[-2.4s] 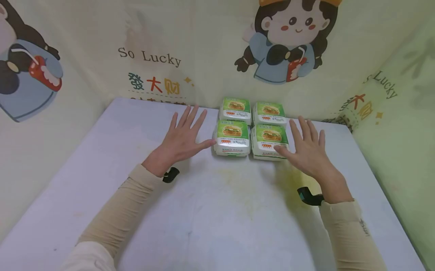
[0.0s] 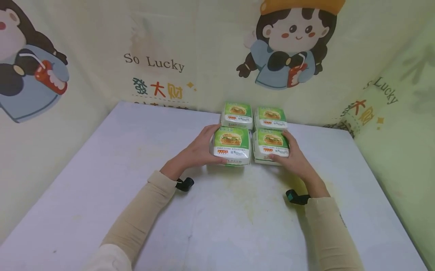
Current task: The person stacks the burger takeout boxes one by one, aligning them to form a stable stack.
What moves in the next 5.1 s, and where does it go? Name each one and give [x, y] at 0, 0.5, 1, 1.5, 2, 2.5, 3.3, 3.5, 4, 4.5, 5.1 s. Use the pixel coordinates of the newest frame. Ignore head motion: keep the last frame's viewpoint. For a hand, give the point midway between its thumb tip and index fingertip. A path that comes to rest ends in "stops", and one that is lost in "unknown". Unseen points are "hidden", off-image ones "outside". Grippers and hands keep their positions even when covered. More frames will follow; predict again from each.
green and white burger box: [231, 145] [231, 154] [231, 161] [229, 164] [230, 164] [230, 164] [230, 165] [230, 165] [230, 171] [231, 178] [230, 179]
green and white burger box: [271, 146] [271, 146] [272, 146] [273, 147] [273, 147] [275, 146] [267, 142] [263, 142] [248, 148] [238, 153] [235, 153]
left hand: [224, 142] [224, 153] [224, 158] stops
right hand: [279, 142] [279, 143] [279, 144] [282, 145] [283, 146] [283, 143] [275, 140] [270, 141] [253, 149] [241, 155] [241, 155]

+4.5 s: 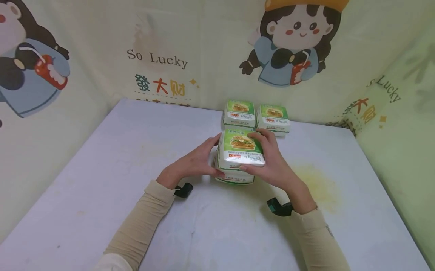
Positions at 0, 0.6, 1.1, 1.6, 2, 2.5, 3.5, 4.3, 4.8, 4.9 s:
right hand: [245, 152] [245, 152] [245, 152] [247, 152] [248, 151] [265, 136] [284, 116] [277, 115] stops

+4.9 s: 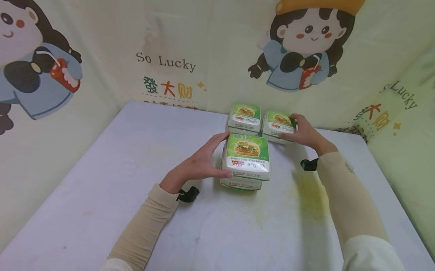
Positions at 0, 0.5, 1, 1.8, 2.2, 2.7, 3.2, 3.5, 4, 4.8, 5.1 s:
green and white burger box: [279, 126] [281, 129] [282, 129] [281, 131] [285, 126] [288, 120] [284, 114] [281, 114] [266, 128] [256, 138] [254, 140]
right hand: [285, 123] [287, 127] [289, 129] [292, 127] [298, 122] [302, 116] [298, 108] [294, 110] [279, 123] [271, 137] [268, 141]

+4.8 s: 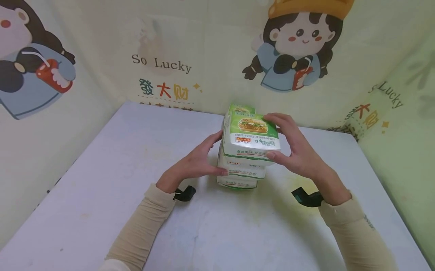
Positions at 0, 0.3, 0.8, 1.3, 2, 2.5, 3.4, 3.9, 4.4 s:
green and white burger box: [241, 110] [241, 110] [241, 110] [241, 110] [241, 110] [241, 110] [241, 110] [249, 104] [249, 107]
left hand: [228, 151] [228, 152] [228, 153] [227, 152] [209, 119] [222, 109] [238, 113] [236, 115] [235, 116]

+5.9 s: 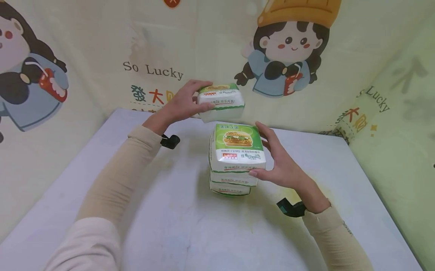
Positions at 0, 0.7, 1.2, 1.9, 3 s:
green and white burger box: [222, 102] [227, 107] [240, 119] [247, 124] [246, 121]
left hand: [213, 93] [218, 98] [232, 111] [239, 116] [240, 115]

